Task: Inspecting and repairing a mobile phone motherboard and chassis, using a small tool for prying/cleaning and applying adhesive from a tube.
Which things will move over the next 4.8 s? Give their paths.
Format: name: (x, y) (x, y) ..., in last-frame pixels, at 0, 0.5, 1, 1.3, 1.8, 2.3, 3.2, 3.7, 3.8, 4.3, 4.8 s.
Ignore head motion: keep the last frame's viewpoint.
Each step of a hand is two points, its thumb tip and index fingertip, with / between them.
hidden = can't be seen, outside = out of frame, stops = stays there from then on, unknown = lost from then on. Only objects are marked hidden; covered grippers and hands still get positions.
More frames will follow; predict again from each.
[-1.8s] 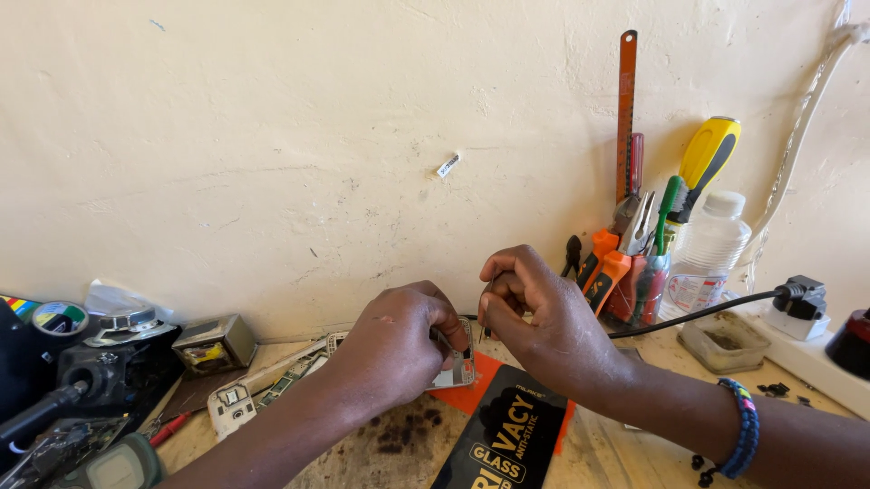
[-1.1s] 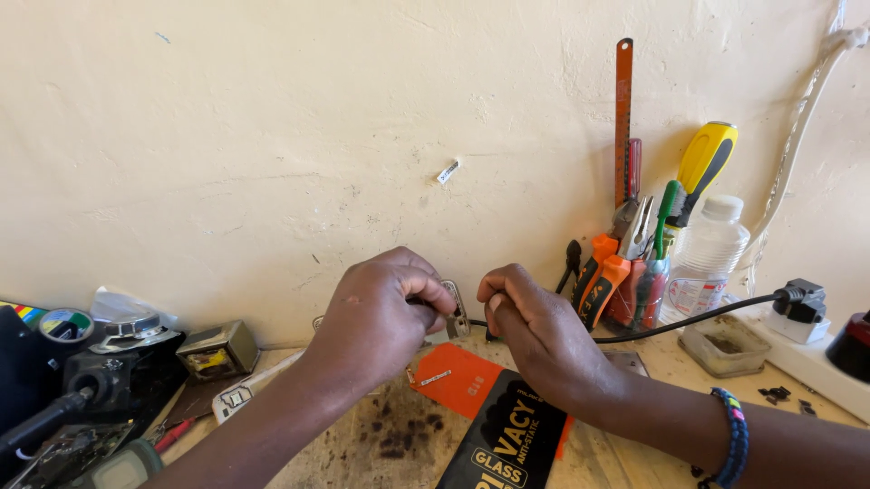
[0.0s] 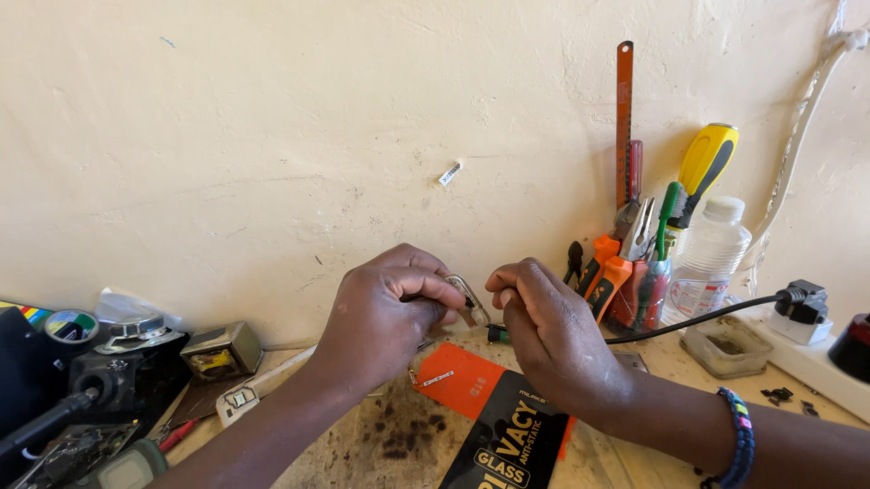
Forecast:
white phone chassis: (455, 310) (398, 342) (397, 360) (399, 369) (398, 372) (398, 372) (384, 392) (412, 422) (409, 424) (413, 412) (405, 416)
clear plastic bottle with white cap: (707, 261) (707, 261) (707, 261) (707, 261) (707, 261) (707, 261) (707, 261) (707, 261) (707, 261) (707, 261) (745, 175)
thin metal needle tool: hidden (491, 303) (467, 301) (461, 313) (453, 325) (454, 324) hidden hidden hidden hidden hidden
left hand: (451, 306)/(465, 305) (436, 313)/(448, 307) (428, 324)/(444, 321) (429, 331)/(451, 326) (428, 347)/(447, 332) (433, 343)/(446, 330) (434, 356)/(431, 310) (461, 387)/(466, 360) (460, 392)/(453, 370) (461, 373)/(459, 375) (459, 372)/(459, 381)
right hand: (508, 292)/(492, 289) (486, 286)/(474, 279) (488, 295)/(484, 290) (483, 312)/(475, 300) (474, 323)/(466, 316) (474, 323)/(464, 315) (489, 338)/(465, 330) (489, 350)/(478, 355) (483, 334)/(489, 337) (713, 228)/(748, 202) (738, 175)/(775, 112)

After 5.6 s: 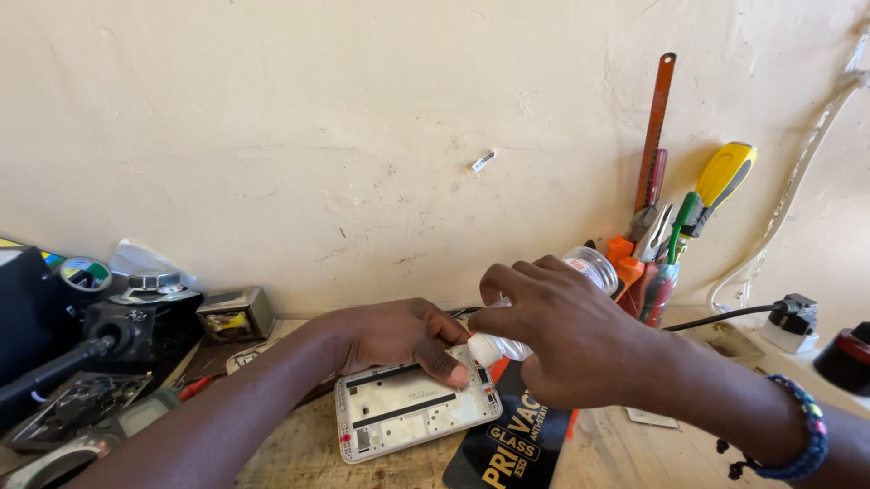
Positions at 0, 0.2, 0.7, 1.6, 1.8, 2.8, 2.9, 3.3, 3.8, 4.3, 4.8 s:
clear plastic bottle with white cap: (546, 302) (537, 298) (534, 298) (530, 294) (531, 292) (530, 295) stops
left hand: (471, 382)/(461, 379) (464, 374)/(468, 370) stops
right hand: (536, 359)/(478, 334) (534, 350)/(468, 330) (530, 341)/(464, 325) (525, 322)/(466, 318) (527, 318)/(469, 316) (523, 318)/(468, 320) (522, 320)/(469, 323) (527, 324)/(468, 325) (528, 334)/(467, 324) (521, 328)/(467, 325) (525, 326)/(469, 319)

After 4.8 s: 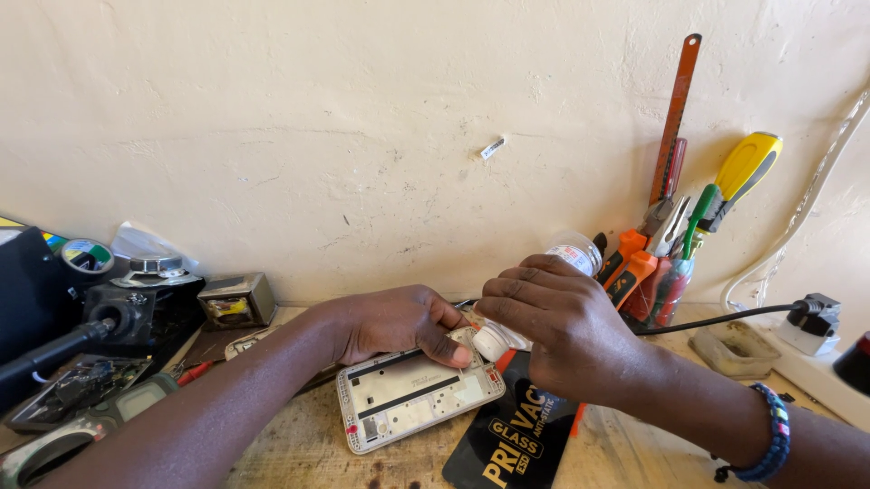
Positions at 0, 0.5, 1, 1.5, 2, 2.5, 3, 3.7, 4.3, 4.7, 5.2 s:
white phone chassis: (419, 391) (416, 393) (417, 377) (420, 378) (418, 388) (418, 388) (420, 387) (431, 391) (417, 376) (403, 367) (402, 364)
clear plastic bottle with white cap: (542, 291) (545, 259) outside (728, 264) stops
thin metal needle tool: hidden hidden (507, 339) (507, 339) hidden hidden hidden (511, 262) (490, 302) (479, 305) (487, 279)
left hand: (471, 365)/(477, 363) (474, 365)/(481, 366) (475, 360)/(479, 366) (479, 361)/(482, 367) (474, 363)/(472, 366) (475, 363)/(480, 367) (478, 362)/(484, 365) (490, 368)/(484, 359) (473, 358)/(444, 335) (459, 346)/(439, 340) (456, 346)/(416, 311)
right hand: (535, 320)/(477, 311) (537, 294)/(532, 218) (849, 105)/outside (716, 237)/(731, 223) (505, 326)/(517, 340) (496, 345)/(497, 339) (496, 352)/(505, 339) (524, 273)/(499, 269) (490, 287)/(487, 286) (489, 296)/(482, 298) (486, 305)/(471, 289)

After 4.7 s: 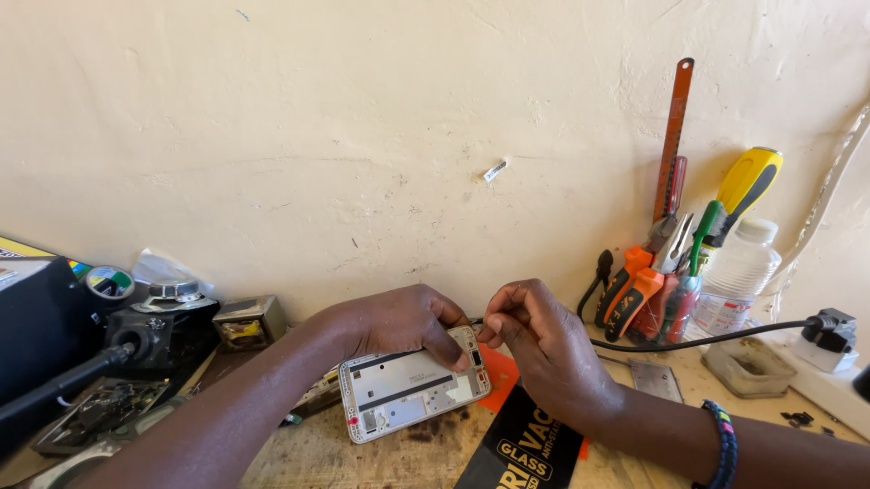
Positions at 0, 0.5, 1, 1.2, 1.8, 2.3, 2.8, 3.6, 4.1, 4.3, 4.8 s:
thin metal needle tool: (487, 323) (494, 298) (487, 330) (481, 335) (479, 339) (477, 341) (478, 341) (478, 351) (477, 345) stops
left hand: (468, 365)/(448, 359) (465, 364)/(425, 330) (466, 362)/(441, 352) (466, 364)/(436, 348) (466, 365)/(445, 355) (464, 366)/(432, 345) (466, 366)/(432, 345) (466, 364)/(445, 359) (463, 364)/(439, 353) stops
right hand: (497, 314)/(490, 316) (494, 323)/(478, 307) (490, 318)/(490, 316) (485, 329)/(486, 329) (484, 334)/(480, 336) (483, 338)/(475, 340) (484, 337)/(477, 341) (483, 345)/(477, 349) (483, 335)/(479, 341) stops

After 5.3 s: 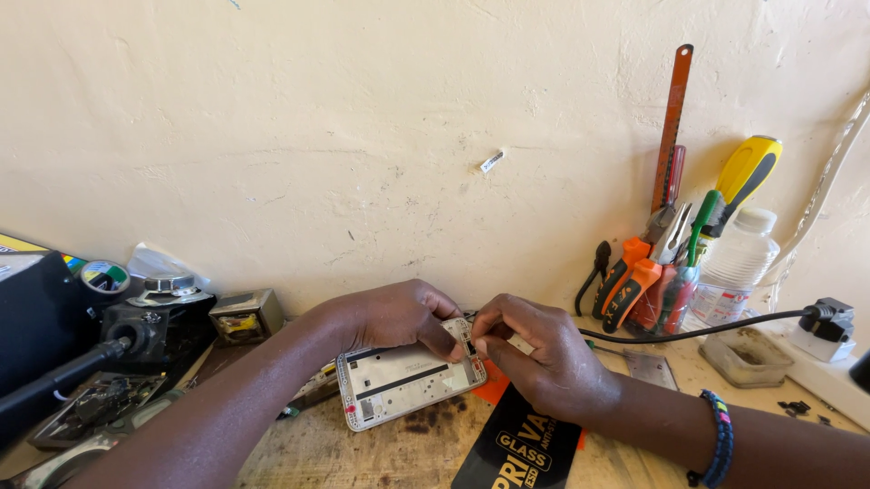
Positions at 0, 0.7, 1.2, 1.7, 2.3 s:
white phone chassis: (411, 375) (444, 356) (436, 361) (437, 365) (442, 359)
thin metal needle tool: (474, 341) (492, 302) (478, 310) (480, 313) (471, 325)
left hand: (465, 354)/(445, 352) (471, 310)/(478, 291) (453, 309)/(474, 303) stops
right hand: (478, 336)/(472, 341) (506, 296)/(499, 298) (493, 313)/(477, 305) (493, 312)/(478, 307) (489, 338)/(473, 332)

